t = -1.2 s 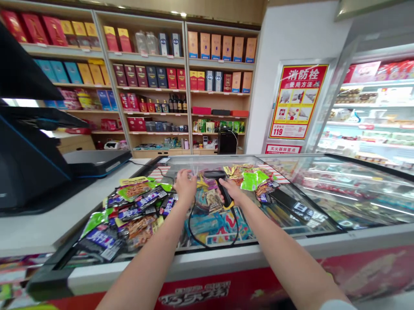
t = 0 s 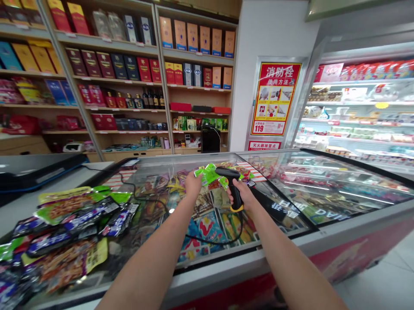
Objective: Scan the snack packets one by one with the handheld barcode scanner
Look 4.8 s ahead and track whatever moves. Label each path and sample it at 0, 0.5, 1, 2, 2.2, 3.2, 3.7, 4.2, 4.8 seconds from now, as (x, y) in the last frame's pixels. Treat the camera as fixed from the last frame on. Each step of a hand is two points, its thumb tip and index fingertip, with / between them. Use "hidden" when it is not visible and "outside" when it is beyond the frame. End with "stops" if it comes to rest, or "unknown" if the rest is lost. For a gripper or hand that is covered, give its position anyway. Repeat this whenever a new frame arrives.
black and yellow barcode scanner: (233, 183) (226, 190) (224, 192) (137, 201) (147, 197) (229, 182) (228, 183) (226, 184) (218, 186)
green snack packet: (206, 174) (201, 173) (174, 180) (104, 197) (114, 194) stops
yellow-topped snack packet: hidden hidden hidden hidden hidden (206, 173) (200, 175) (198, 170) (194, 169)
left hand: (202, 175)/(201, 175) (192, 177)/(193, 178) unknown
right hand: (231, 179)/(228, 185) (224, 189)/(225, 195) (222, 192)/(224, 196) (129, 199)/(138, 203) (140, 193)/(147, 199) (227, 176)/(227, 185) (225, 179)/(226, 185) (223, 181)/(226, 188) (215, 184)/(218, 189)

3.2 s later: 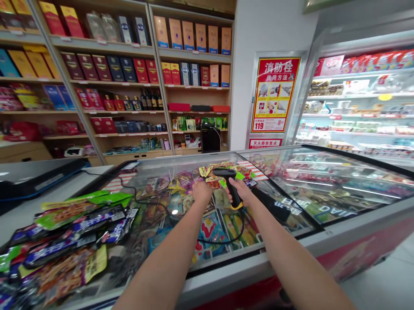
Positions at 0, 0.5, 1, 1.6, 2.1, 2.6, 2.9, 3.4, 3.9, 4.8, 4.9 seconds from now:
black and yellow barcode scanner: (230, 183) (229, 184) (227, 185) (219, 188) (160, 200) (127, 208) (155, 196) (225, 180) (226, 181) (222, 188) (221, 188)
yellow-topped snack packet: (206, 174) (200, 176) (198, 171) (193, 171) (110, 183) (52, 222) hidden hidden hidden hidden hidden
green snack packet: (224, 183) (224, 183) (224, 183) (224, 183) (224, 183) (224, 183) (224, 183) (218, 182) (215, 181) (203, 172) (202, 171)
left hand: (212, 187)/(207, 187) (194, 181)/(196, 182) (190, 179)/(191, 181) (185, 180)/(187, 181) (102, 196)/(104, 195) (58, 213)/(58, 208) (115, 189)/(115, 182) (218, 187)/(211, 184) (205, 180)/(206, 180) (192, 177)/(191, 178) (192, 177)/(191, 178)
right hand: (227, 177)/(228, 186) (225, 180)/(226, 185) (223, 182)/(227, 189) (215, 185)/(218, 191) (153, 195)/(160, 202) (114, 204)/(125, 209) (146, 191)/(153, 198) (221, 175)/(223, 184) (223, 177)/(224, 182) (218, 186)/(222, 190) (217, 186)/(221, 191)

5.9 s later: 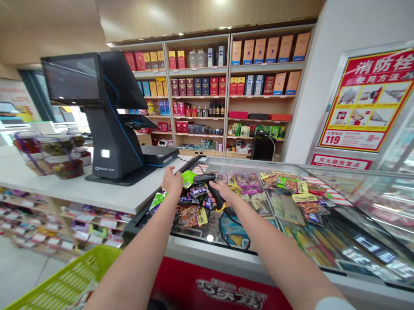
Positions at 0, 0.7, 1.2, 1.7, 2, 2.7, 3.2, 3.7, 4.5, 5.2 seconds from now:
black and yellow barcode scanner: (210, 186) (277, 185) (305, 186) (301, 189) (298, 193) (295, 193) (252, 184) (218, 187) (291, 188) (305, 188)
green snack packet: (187, 178) (207, 179) stops
yellow-topped snack packet: (307, 202) (307, 202) (287, 188) (270, 176) (267, 175) (265, 174) (227, 168) (193, 178) (227, 194) (227, 194)
purple and black snack packet: hidden hidden hidden hidden hidden hidden (311, 210) (311, 210) (303, 208) (297, 206)
left hand: (178, 173)/(175, 169) (258, 184)/(256, 180) (288, 196)/(288, 197) (256, 177)/(257, 177) (253, 175)/(254, 176) (251, 176)/(253, 176) (215, 169)/(217, 169) (183, 174)/(182, 171) (279, 194)/(277, 192) (293, 202)/(294, 202)
right hand: (206, 181)/(208, 187) (275, 179)/(274, 189) (304, 179)/(296, 188) (299, 184)/(297, 191) (294, 189)/(296, 194) (292, 189)/(294, 196) (248, 179)/(251, 188) (213, 182)/(215, 187) (288, 183)/(289, 193) (304, 185)/(303, 194)

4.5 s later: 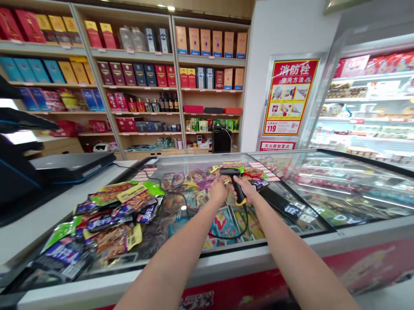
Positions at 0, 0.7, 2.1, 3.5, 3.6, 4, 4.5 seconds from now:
black and yellow barcode scanner: (234, 180) (244, 178) (228, 183) (219, 183) (230, 180) (245, 176) (244, 178)
purple and black snack packet: (244, 196) (240, 196) (199, 177) (147, 204) stops
left hand: (227, 187)/(226, 185) (239, 191)/(240, 191) (191, 174)/(190, 176) (202, 183)/(202, 180) (214, 184)/(213, 181) (225, 182)/(224, 176) (208, 172)/(211, 173)
right hand: (231, 175)/(233, 185) (243, 175)/(243, 183) (225, 181)/(228, 188) (215, 178)/(218, 186) (227, 175)/(229, 185) (244, 172)/(242, 177) (241, 174)/(240, 179)

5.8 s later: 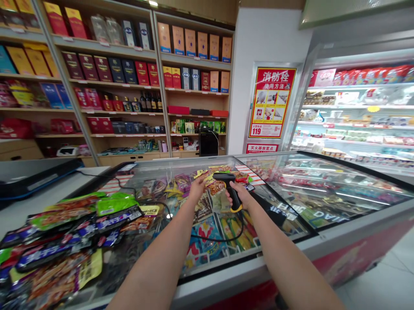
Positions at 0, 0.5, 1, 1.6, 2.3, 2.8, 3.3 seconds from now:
black and yellow barcode scanner: (230, 185) (233, 181) (226, 188) (224, 191) (178, 198) (137, 210) (193, 192)
yellow-topped snack packet: (204, 178) (211, 183) (195, 181) (196, 178) (142, 186) (78, 212) (85, 214)
left hand: (208, 181)/(208, 180) (225, 196)/(218, 193) (193, 181)/(191, 183) (198, 183)/(194, 182) (142, 192)/(134, 187) (76, 218)/(60, 204) (169, 192)/(164, 182)
right hand: (227, 182)/(225, 188) (232, 177)/(227, 182) (223, 184)/(221, 189) (221, 189)/(225, 195) (173, 193)/(177, 200) (129, 207)/(136, 212) (189, 187)/(192, 196)

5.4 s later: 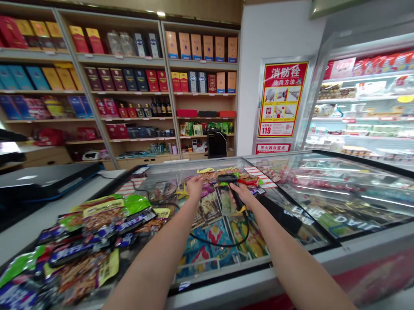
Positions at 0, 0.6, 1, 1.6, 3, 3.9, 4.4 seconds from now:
black and yellow barcode scanner: (232, 186) (190, 198) (181, 200) (223, 192) (249, 183) (234, 197) (231, 201)
yellow-topped snack packet: hidden (121, 192) (103, 211) (117, 214) stops
yellow-topped snack packet: hidden hidden hidden (215, 176) (224, 181) (198, 187) (197, 187)
right hand: (227, 183)/(231, 190) (185, 196)/(191, 203) (175, 197)/(182, 204) (218, 188)/(220, 194) (244, 183)/(247, 189) (230, 196)/(233, 200) (227, 199)/(230, 202)

